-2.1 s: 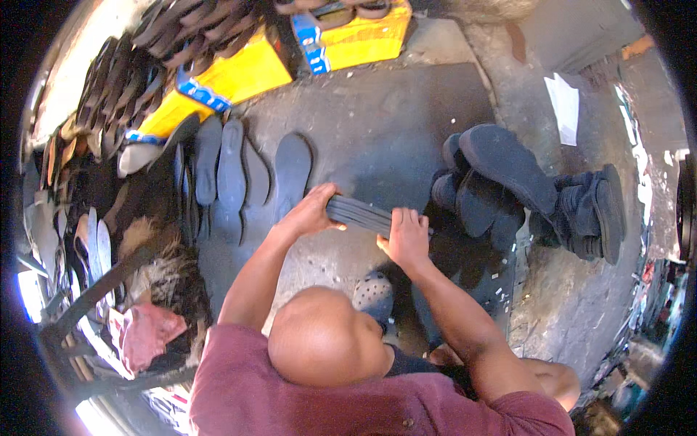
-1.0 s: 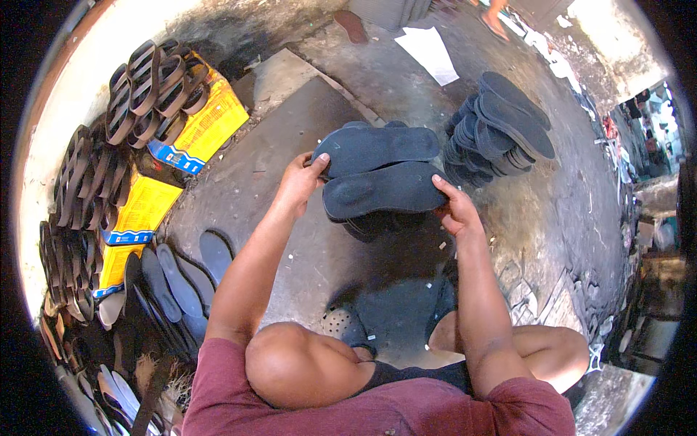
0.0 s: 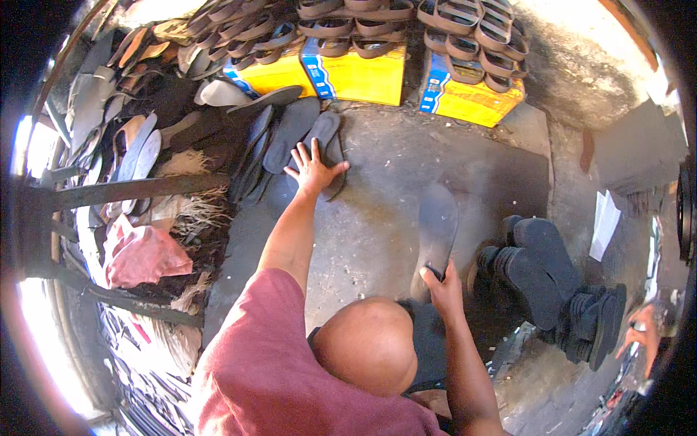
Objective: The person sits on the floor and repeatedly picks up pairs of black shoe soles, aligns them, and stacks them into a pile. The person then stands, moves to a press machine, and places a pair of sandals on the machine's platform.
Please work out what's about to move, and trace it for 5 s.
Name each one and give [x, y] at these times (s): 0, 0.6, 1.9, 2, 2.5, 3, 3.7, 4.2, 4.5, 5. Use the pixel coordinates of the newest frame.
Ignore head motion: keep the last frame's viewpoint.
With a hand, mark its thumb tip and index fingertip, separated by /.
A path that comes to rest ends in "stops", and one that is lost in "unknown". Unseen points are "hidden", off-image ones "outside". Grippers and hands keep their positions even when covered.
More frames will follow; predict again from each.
bundle of black soles: [436, 238] [383, 275] [386, 244] [402, 251] [406, 255] [416, 244] [561, 295] stops
bundle of black soles: hidden hidden hidden hidden hidden hidden hidden hidden [402, 205] [418, 222]
left hand: [349, 165]/[312, 137] [402, 256]/[400, 234] [367, 256]/[395, 227] [388, 261]/[418, 239] [392, 267]/[420, 242] [391, 249]/[410, 207] [303, 154]/[269, 123] [285, 172]/[276, 131] [364, 245]/[352, 196] [369, 251]/[327, 216]
right hand: [422, 270]/[433, 257] [413, 282]/[413, 271] [387, 267]/[414, 240] [394, 269]/[419, 248] [403, 267]/[434, 249] [427, 279]/[456, 256] [579, 287]/[583, 296] [582, 270]/[591, 258] [403, 253]/[405, 252] [403, 229]/[404, 233]

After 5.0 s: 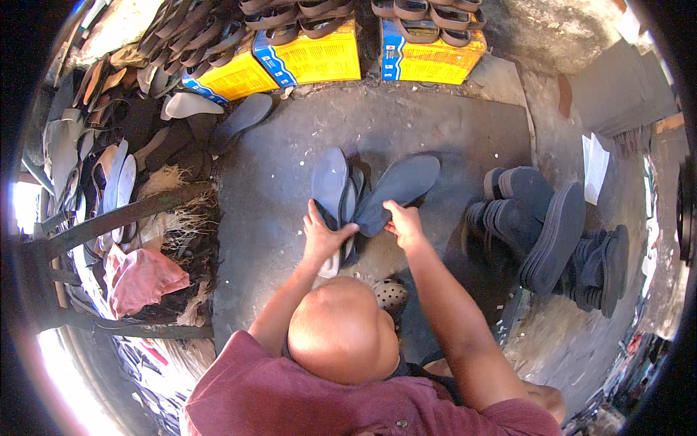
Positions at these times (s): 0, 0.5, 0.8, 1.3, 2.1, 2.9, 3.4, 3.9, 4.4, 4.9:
bundle of black soles: [553, 238] [553, 238] [553, 238] [553, 238] [553, 238] [553, 238] [554, 238] [566, 253] stops
bundle of black soles: [399, 191] [421, 189] [415, 178] [426, 208] [411, 226] [431, 206] [545, 218] [541, 226] stops
left hand: [355, 230]/[307, 202] [350, 206]/[308, 175] [399, 223]/[370, 164] [390, 238]/[387, 196] [384, 232]/[396, 204] [420, 226]/[432, 185] [545, 195]/[526, 197] [535, 172]/[510, 153] [395, 213]/[371, 199] [323, 149]/[303, 123]
right hand: [385, 201]/[387, 204] [408, 224]/[429, 210] [407, 211]/[426, 181] [404, 240]/[425, 215] [412, 251]/[433, 230] [437, 219]/[456, 198] [560, 236]/[549, 238] [585, 249]/[583, 248] [381, 236]/[396, 215] [397, 260]/[412, 243]

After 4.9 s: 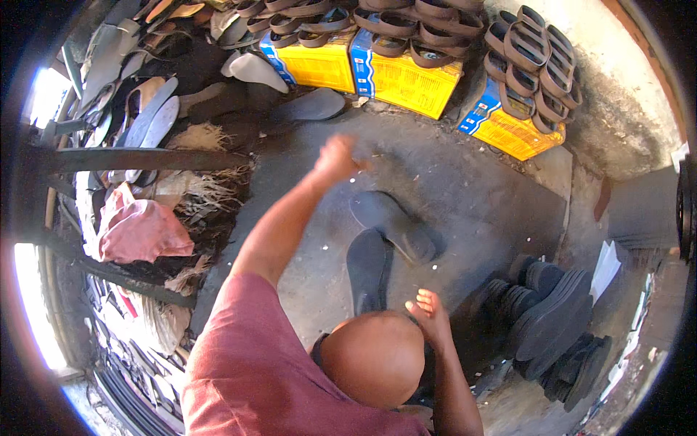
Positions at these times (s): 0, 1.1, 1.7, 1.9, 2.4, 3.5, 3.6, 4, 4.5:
bundle of black soles: [394, 226] [394, 232] [469, 229] [444, 251] [445, 247] [570, 302] [566, 301] [572, 303] [572, 303]
bundle of black soles: [368, 270] [351, 230] [364, 271] [371, 282] [399, 236] [452, 198] [507, 220] [545, 332] [517, 306]
left hand: [366, 171]/[353, 138] [381, 271]/[343, 248] [375, 199]/[395, 188] [400, 254]/[404, 229] [395, 261]/[379, 242] [440, 228]/[434, 193] [492, 251]/[503, 208] [553, 323]/[549, 298] [473, 265]/[473, 252]
right hand: [405, 305]/[421, 291] [384, 249]/[394, 235] [471, 252]/[464, 244] [447, 269]/[465, 256] [434, 271]/[453, 268] [576, 313]/[574, 295] [571, 310]/[574, 296] [570, 359]/[565, 346] [513, 363]/[511, 358]

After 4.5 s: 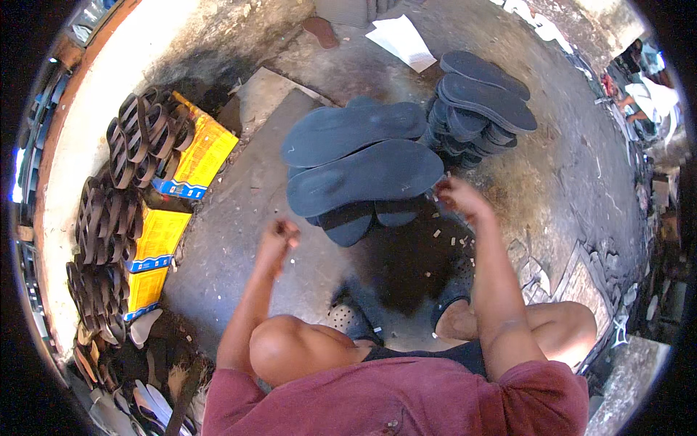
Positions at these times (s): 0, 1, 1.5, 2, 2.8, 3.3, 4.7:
bundle of black soles: [396, 209] [374, 156] [553, 34] [557, 98] [548, 99] hidden hidden
bundle of black soles: [347, 218] [301, 170] outside [498, 65] [492, 77] hidden hidden
bundle of black soles: [354, 131] [326, 54] outside outside outside outside hidden
bundle of black soles: [365, 178] [332, 107] outside [552, 29] [550, 10] [550, 10] hidden
crisscrossed pile of black soles: [365, 216] [339, 174] [480, 48] [502, 91] [518, 72] stops
left hand: [295, 227]/[290, 220] [321, 205]/[316, 195] [436, 72]/[426, 64] [470, 101]/[459, 92] [386, 116]/[366, 119] outside outside
right hand: [432, 194]/[433, 189] [378, 198]/[375, 174] [500, 92]/[491, 75] [515, 122]/[510, 111] [534, 157]/[531, 161] [550, 312]/[553, 287] unknown

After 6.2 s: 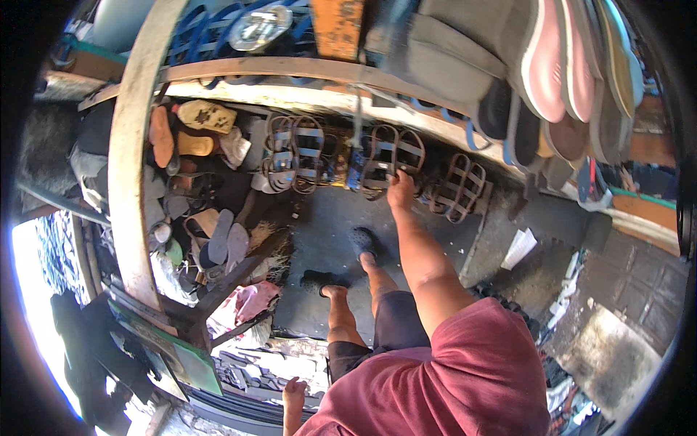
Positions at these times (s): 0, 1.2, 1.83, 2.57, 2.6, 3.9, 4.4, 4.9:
left hand: [306, 385]/[300, 379] [416, 398]/[420, 397] [384, 394]/[389, 388] [379, 360]/[383, 349] [381, 362]/[385, 351] [378, 424]/[383, 421] outside outside
right hand: [391, 176]/[397, 171] [303, 329]/[300, 320] [252, 402]/[249, 399] [325, 422]/[328, 420] [321, 419]/[323, 417] [275, 384]/[275, 381] [276, 425]/[275, 421] [256, 418]/[252, 409]

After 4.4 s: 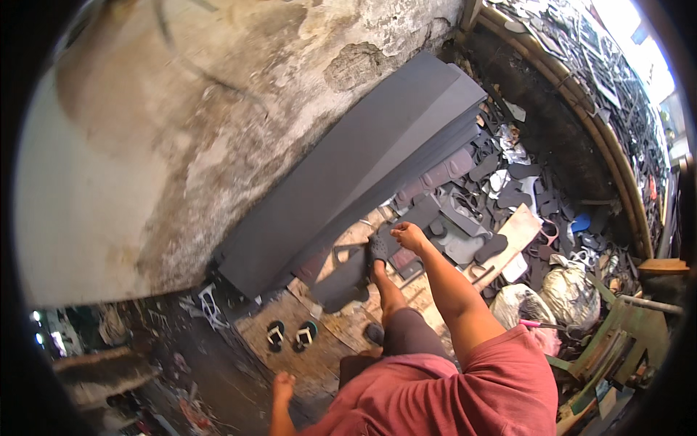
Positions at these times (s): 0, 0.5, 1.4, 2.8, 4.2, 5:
long dark rubber sheet: [332, 169] [355, 144] [464, 377] [592, 410] [585, 433] [585, 433]
sole-shaped metal cutting die: hidden hidden hidden outside outside [506, 430]
left hand: [293, 377]/[289, 375] [275, 357]/[273, 354] [246, 310]/[260, 303] [542, 335]/[542, 334] [503, 415]/[501, 409] [496, 411]/[492, 406]
right hand: [390, 232]/[393, 230] [376, 150]/[395, 161] [510, 361]/[506, 349] [591, 415]/[589, 412] outside outside

